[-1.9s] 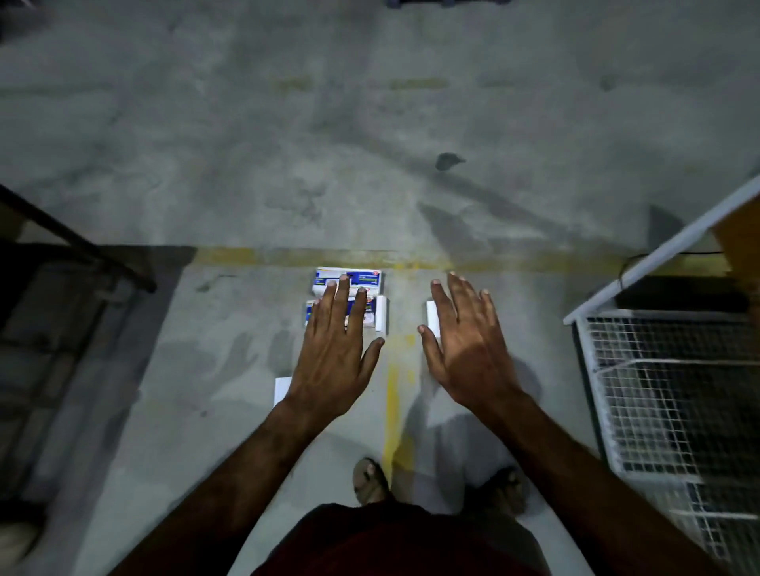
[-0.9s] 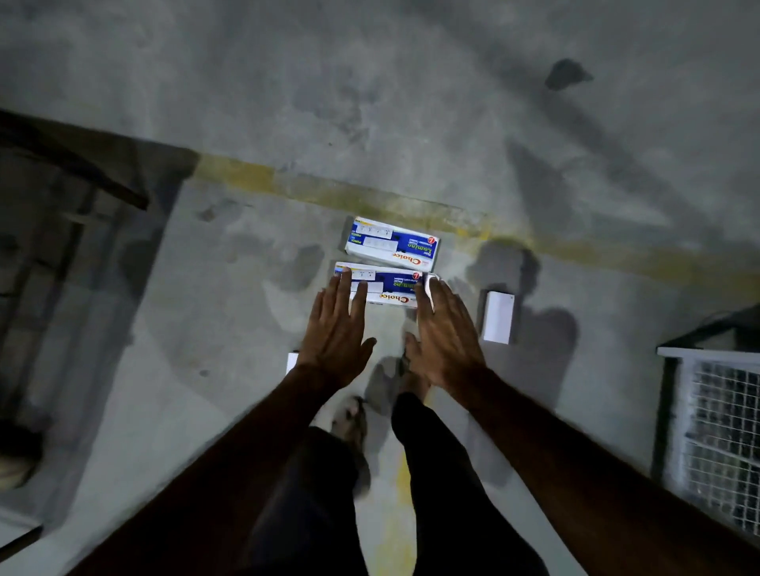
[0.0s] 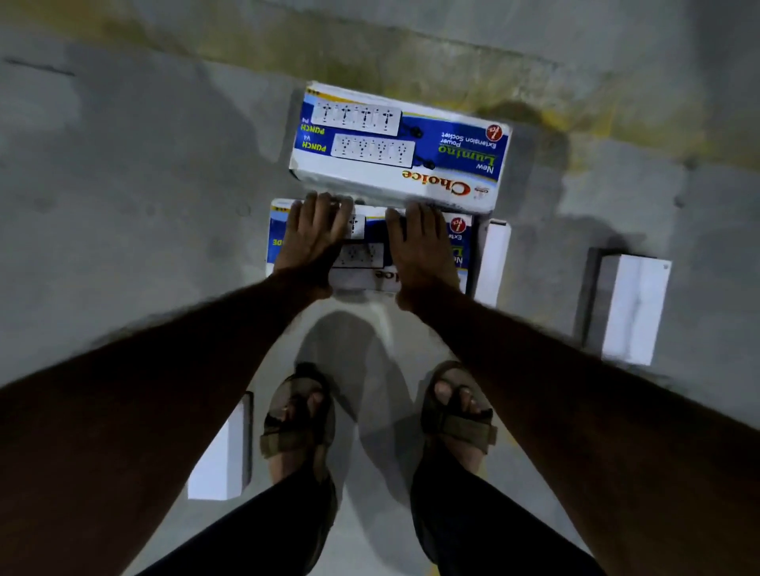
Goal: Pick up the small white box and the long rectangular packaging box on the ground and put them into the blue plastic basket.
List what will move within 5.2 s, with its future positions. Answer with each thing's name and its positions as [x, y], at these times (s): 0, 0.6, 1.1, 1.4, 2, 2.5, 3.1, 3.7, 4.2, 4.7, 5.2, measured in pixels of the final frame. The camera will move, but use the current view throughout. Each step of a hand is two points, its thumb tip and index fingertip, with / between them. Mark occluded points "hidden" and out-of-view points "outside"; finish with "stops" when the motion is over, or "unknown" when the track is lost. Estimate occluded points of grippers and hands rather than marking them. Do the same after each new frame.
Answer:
blue and white extension socket box (Pride): [369, 247] outside hidden hidden hidden hidden hidden hidden hidden hidden hidden

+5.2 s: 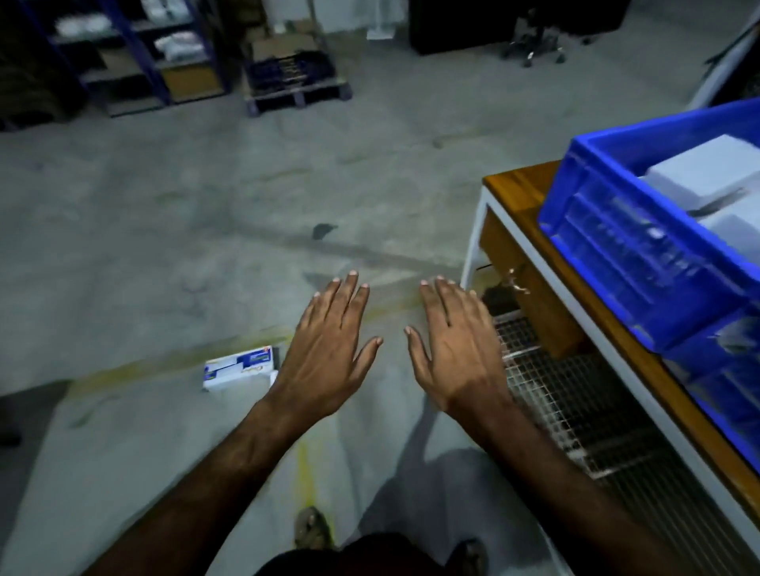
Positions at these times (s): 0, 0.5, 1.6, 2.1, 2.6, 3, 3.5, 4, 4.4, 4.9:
narrow small white box: [268, 375] [268, 375] [268, 375] [276, 380] [285, 373] [272, 326] [263, 216] [440, 151] [710, 140] outside
small white box: [333, 376] [333, 376] [333, 376] [331, 370] [311, 375] [299, 332] [286, 216] [456, 168] outside outside
left hand: [377, 336]/[362, 285] [200, 372]/[191, 337] [281, 371]/[267, 354] [293, 391]/[272, 376] [290, 389]/[276, 366] [277, 342]/[259, 320] [245, 233]/[235, 203] [384, 189]/[401, 105] [653, 181]/[737, 60] [743, 138]/outside
right hand: [413, 327]/[430, 286] [257, 363]/[275, 327] [291, 372]/[305, 352] [319, 381]/[337, 369] [298, 393]/[323, 370] [279, 344]/[309, 335] [276, 234]/[303, 203] [407, 229]/[465, 161] [671, 278]/outside outside

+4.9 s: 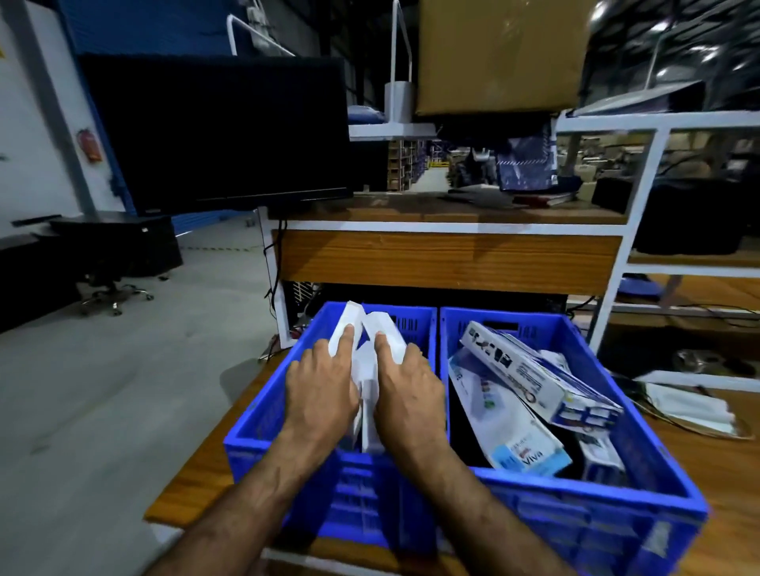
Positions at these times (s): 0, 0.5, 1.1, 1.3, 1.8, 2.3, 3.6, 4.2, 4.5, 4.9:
narrow small white box: [347, 329] [367, 334] [349, 346] [335, 350] stops
small white box: [385, 335] [384, 324] [410, 346] [404, 351] stops
left hand: [344, 390]/[344, 335] [360, 338]/[361, 327] [365, 348]/[366, 347] [365, 334]/[366, 331] [350, 354]/[344, 334] [306, 518]/[273, 479] unknown
right hand: [393, 399]/[386, 346] [385, 333]/[385, 325] [369, 347]/[376, 337] [369, 342]/[377, 322] [362, 360]/[371, 331] [341, 492]/[332, 436] unknown

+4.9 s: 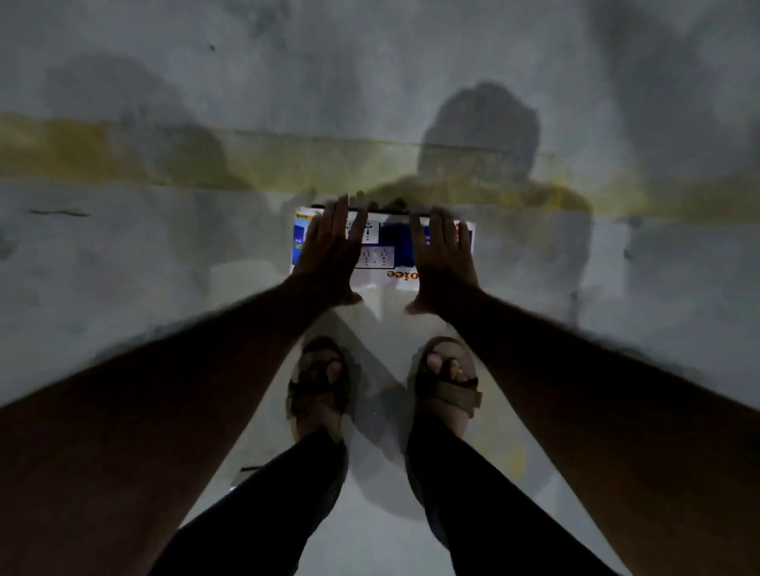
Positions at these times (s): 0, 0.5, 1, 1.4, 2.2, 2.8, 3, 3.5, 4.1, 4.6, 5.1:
left hand: [363, 301]/[359, 205] [343, 303]/[356, 197] unknown
right hand: [402, 310]/[417, 213] [432, 318]/[441, 209] unknown

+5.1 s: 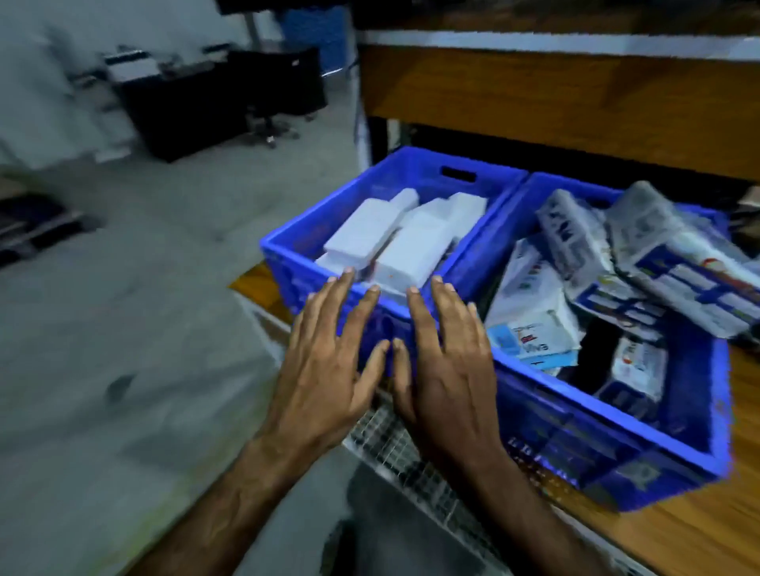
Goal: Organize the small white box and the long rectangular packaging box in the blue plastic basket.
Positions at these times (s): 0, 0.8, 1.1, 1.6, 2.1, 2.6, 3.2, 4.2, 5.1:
small white box: hidden outside outside outside outside outside outside outside [343, 243]
left hand: [380, 345]/[367, 291] outside outside outside outside outside outside outside [281, 257]/[304, 206]
right hand: [404, 343]/[421, 293] outside outside outside outside outside outside outside [326, 276]/[343, 224]

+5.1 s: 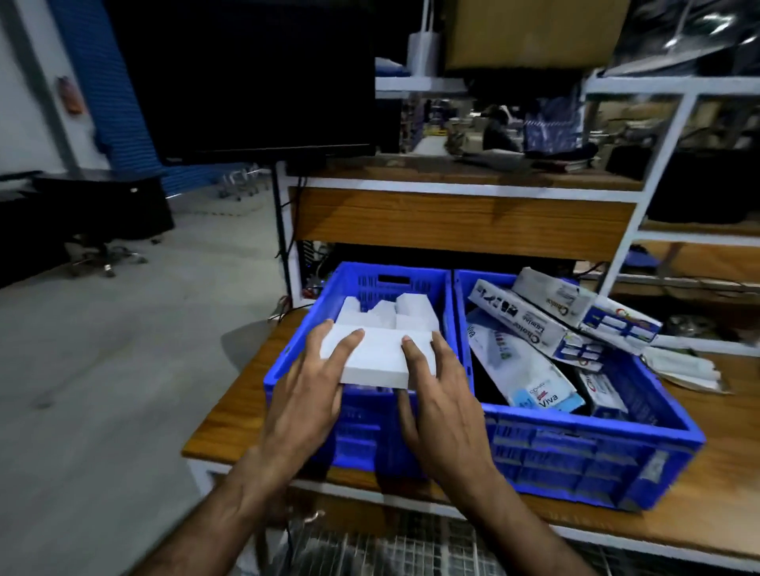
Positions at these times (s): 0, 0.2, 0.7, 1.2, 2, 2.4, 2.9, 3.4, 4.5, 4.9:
blue and white extension socket box (Pride): [534, 324] [534, 324] [534, 324] [534, 324] [534, 324] [534, 324] [540, 315] [515, 319] [502, 328] [509, 318]
blue and white extension socket box (Punch): [587, 310] [587, 310] [587, 310] [587, 310] [587, 310] [581, 305] [574, 307] [557, 308] stops
small white box: [378, 356] [372, 328] [368, 303] [369, 316] [349, 319] stops
left hand: [331, 386]/[358, 330] [328, 347]/[354, 303] [335, 311]/[352, 287] [342, 307]/[356, 286] [494, 331]/[489, 302] [577, 361]/[566, 313] [585, 383]/[556, 313] [546, 363]/[510, 303] [523, 346]/[470, 325] [532, 328]/[492, 320]
right hand: [403, 389]/[411, 338] [398, 353]/[393, 310] [387, 308]/[383, 287] [388, 313]/[390, 291] [507, 340]/[533, 310] [584, 353]/[612, 305] [595, 362]/[615, 300] [571, 358]/[590, 308] [551, 343]/[580, 312] [574, 359]/[577, 309]

